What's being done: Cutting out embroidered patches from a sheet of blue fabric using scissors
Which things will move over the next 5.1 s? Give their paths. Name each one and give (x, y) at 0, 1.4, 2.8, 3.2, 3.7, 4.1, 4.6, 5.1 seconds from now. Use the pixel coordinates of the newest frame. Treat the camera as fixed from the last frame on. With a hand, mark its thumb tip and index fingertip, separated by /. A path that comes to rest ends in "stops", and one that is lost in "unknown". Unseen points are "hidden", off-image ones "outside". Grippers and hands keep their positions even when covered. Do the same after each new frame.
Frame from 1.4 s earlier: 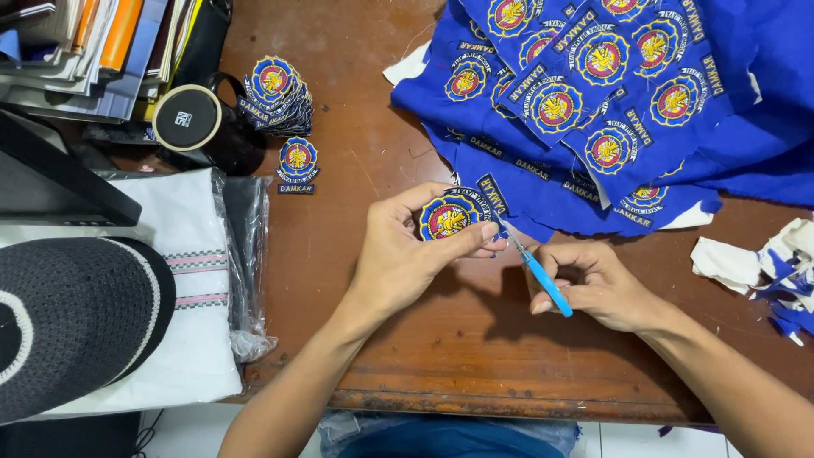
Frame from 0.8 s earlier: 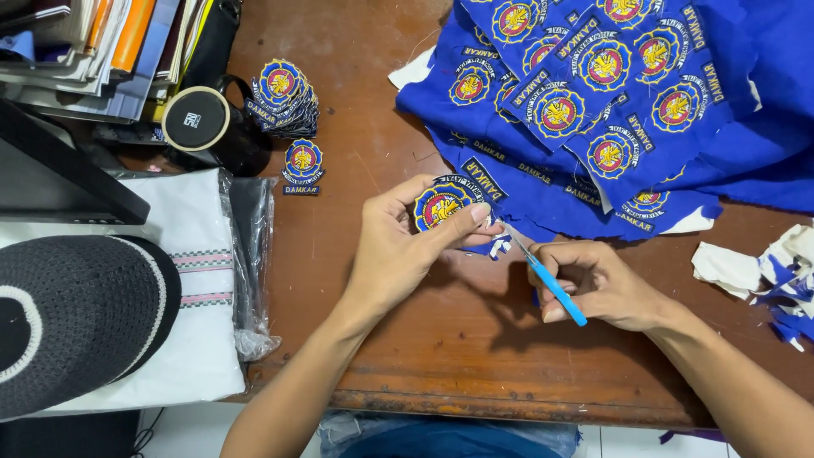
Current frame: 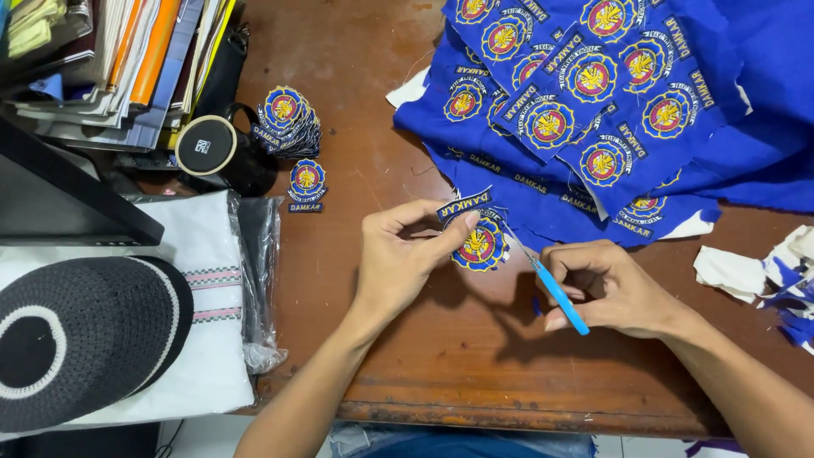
blue-handled scissors: (549, 282) (542, 279) (556, 280) (587, 308) (577, 306) (576, 307) (573, 306) (569, 304)
embroidered DAMKAR patch: (476, 234) (469, 259) (486, 260) (477, 270) stops
left hand: (474, 219)/(471, 218) (481, 241)/(478, 243) (487, 243)/(488, 227) (490, 250)/(481, 259) (488, 257)/(486, 266) (492, 260)/(481, 270) (491, 260)/(474, 274) (493, 263)/(491, 266)
right hand: (541, 327)/(574, 306) (536, 318)/(579, 301) (556, 327)/(578, 304) (600, 355)/(625, 322) (582, 350)/(617, 320) stops

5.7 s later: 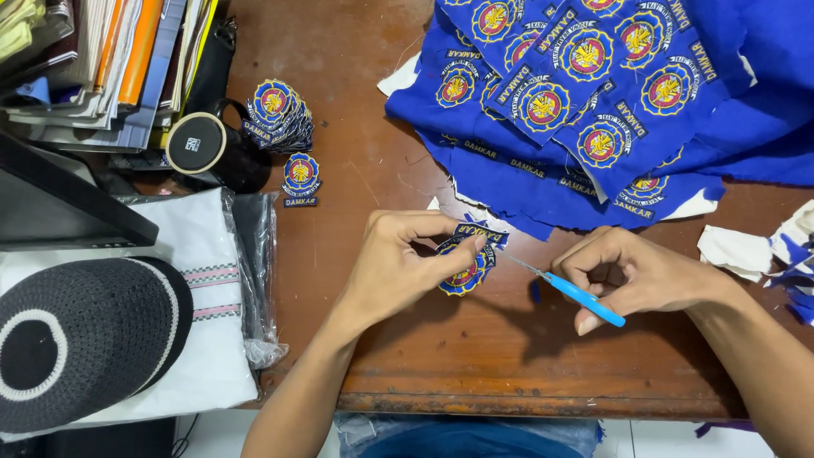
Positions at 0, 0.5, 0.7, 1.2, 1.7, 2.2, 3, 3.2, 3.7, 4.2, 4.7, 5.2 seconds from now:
blue-handled scissors: (566, 288) (561, 286) (558, 285) (558, 282) (547, 274) (544, 271) (545, 274) (544, 271) (547, 272) (541, 271) stops
left hand: (480, 241)/(479, 250) (484, 245)/(473, 258) (484, 245)/(473, 258) (473, 232)/(475, 241) (475, 222)/(418, 255) (476, 222)/(446, 254) (474, 221)/(464, 244) (473, 220)/(431, 251) (469, 218)/(468, 231) (475, 223)/(474, 238) (475, 223)/(478, 233) (476, 224)/(475, 241)
right hand: (573, 335)/(613, 298) (566, 331)/(609, 300) (564, 329)/(610, 299) (557, 325)/(605, 289) (540, 316)/(585, 289) (538, 312)/(585, 286) (538, 313)/(572, 302) (539, 311)/(575, 296) (540, 313)/(579, 295) (535, 311)/(580, 289) (536, 304)/(580, 286) (537, 313)/(577, 292)

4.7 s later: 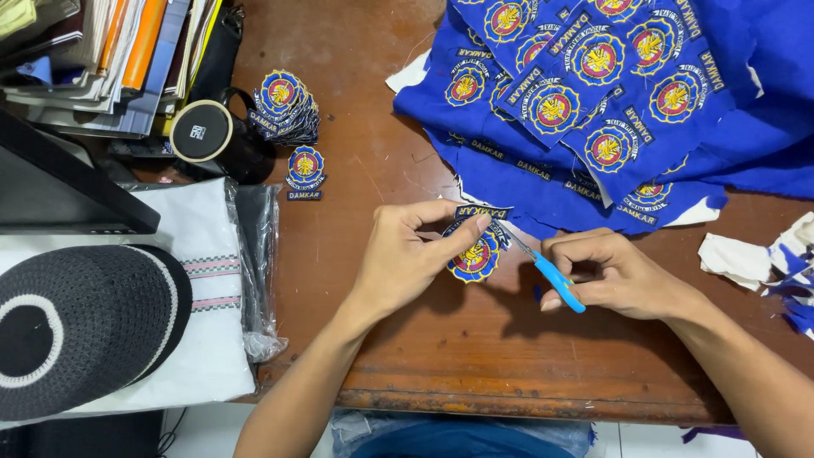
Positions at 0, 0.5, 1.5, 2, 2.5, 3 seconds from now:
left hand: (486, 221)/(487, 232) (486, 223)/(484, 239) (485, 224)/(492, 225) (485, 224)/(490, 229) (485, 223)/(492, 224) (479, 219)/(466, 243)

